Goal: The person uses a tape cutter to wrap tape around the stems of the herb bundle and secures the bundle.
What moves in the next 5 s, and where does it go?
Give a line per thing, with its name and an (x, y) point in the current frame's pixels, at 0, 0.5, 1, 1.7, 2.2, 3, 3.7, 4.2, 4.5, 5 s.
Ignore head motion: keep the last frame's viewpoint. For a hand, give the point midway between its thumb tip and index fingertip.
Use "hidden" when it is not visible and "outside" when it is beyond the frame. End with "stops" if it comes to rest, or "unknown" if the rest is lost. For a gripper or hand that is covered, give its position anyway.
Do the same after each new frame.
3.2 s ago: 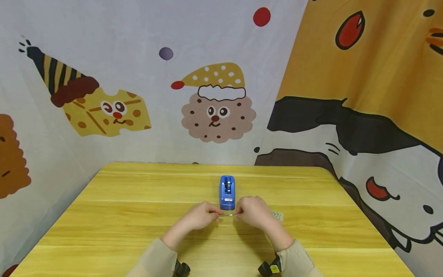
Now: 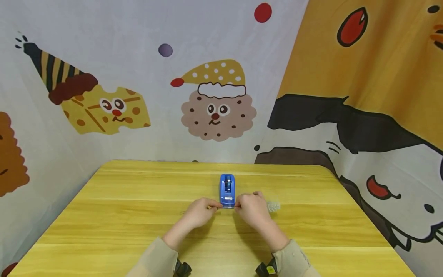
left hand: (221, 208) (221, 208) (220, 208) (220, 207) (220, 207) (217, 193) (225, 182) stops

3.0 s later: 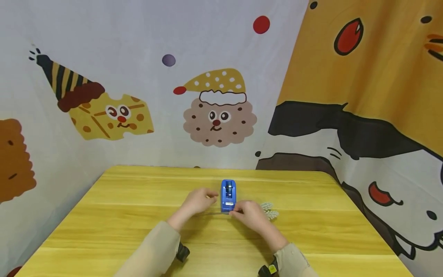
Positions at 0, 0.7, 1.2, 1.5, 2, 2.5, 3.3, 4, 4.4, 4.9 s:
left hand: (218, 198) (226, 188) (225, 188) (225, 188) (225, 188) (225, 186) (218, 211) stops

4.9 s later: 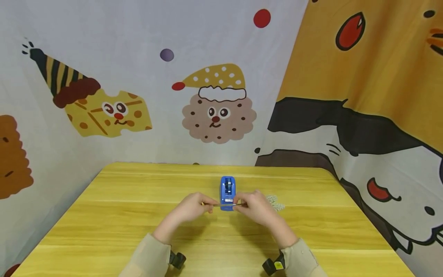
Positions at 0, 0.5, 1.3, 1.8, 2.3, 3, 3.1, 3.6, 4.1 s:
dried herb bundle: (235, 205) (234, 204) (234, 203) (235, 205) (235, 204) (239, 209) (239, 211) (239, 221) (239, 222)
left hand: (217, 207) (217, 207) (216, 206) (218, 207) (217, 207) (221, 212) (221, 215) (217, 226) (212, 224)
right hand: (235, 208) (235, 206) (235, 205) (236, 207) (235, 207) (242, 211) (243, 214) (245, 222) (244, 224)

